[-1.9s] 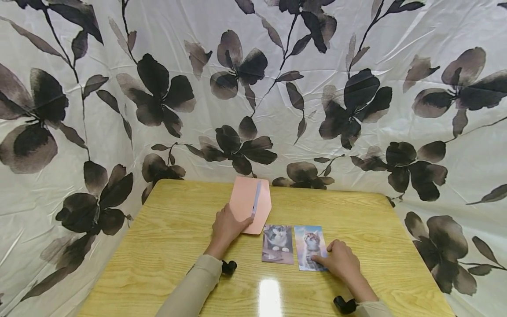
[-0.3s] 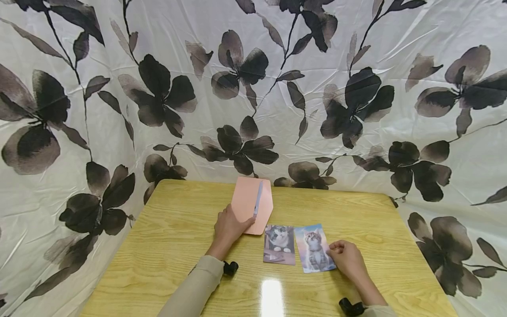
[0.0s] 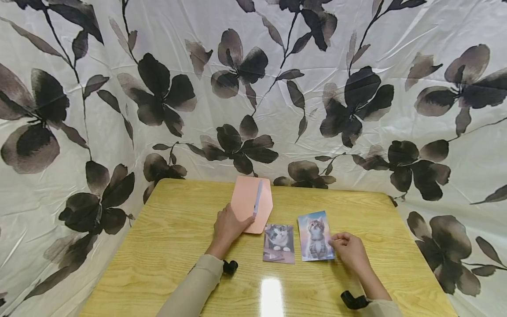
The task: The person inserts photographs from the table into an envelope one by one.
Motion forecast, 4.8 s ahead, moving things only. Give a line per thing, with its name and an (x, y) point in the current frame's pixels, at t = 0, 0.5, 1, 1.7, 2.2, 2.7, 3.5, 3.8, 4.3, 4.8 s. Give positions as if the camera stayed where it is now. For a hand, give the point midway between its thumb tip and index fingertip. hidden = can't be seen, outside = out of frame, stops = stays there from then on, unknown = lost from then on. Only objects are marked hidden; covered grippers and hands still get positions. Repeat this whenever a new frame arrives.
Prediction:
blue pastel kitten photo: (315, 236) (307, 218) (286, 207) (274, 203) (271, 202) (270, 200) (266, 200) (264, 199) (263, 198) (260, 198)
right hand: (321, 239) (312, 222) (291, 213) (279, 208) (276, 207) (274, 205) (266, 206) (262, 204) (257, 203) (253, 202)

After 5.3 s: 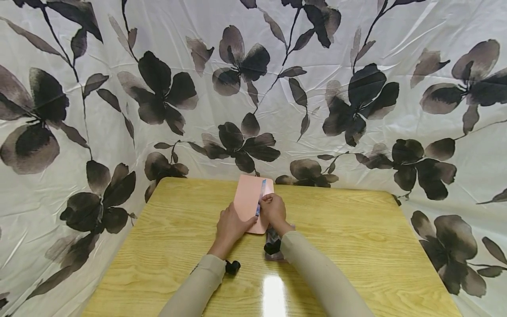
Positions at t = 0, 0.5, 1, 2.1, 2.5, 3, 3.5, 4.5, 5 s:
gray-purple kitten photo: (273, 240) (273, 240) (273, 240) (273, 240) (273, 240) (280, 241) (278, 241) (289, 230) (291, 215)
right hand: (254, 200) (255, 200) (262, 203) (281, 225) (284, 237) (283, 245) (281, 244) (295, 235) (298, 221)

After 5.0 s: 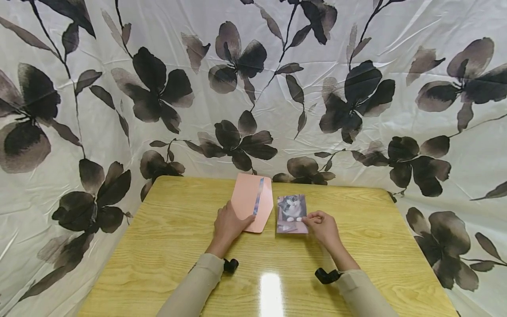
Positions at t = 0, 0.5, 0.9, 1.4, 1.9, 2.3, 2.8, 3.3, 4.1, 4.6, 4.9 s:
gray-purple kitten photo: (292, 214) (279, 203) (273, 199) (269, 197) (266, 197) (266, 197) (263, 196) (261, 196) stops
right hand: (296, 218) (284, 208) (278, 205) (271, 202) (266, 199) (266, 198) (261, 198) (257, 197) stops

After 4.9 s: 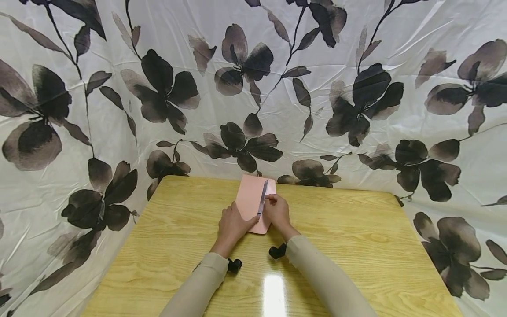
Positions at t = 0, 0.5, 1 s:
right hand: (258, 198) (269, 200) unknown

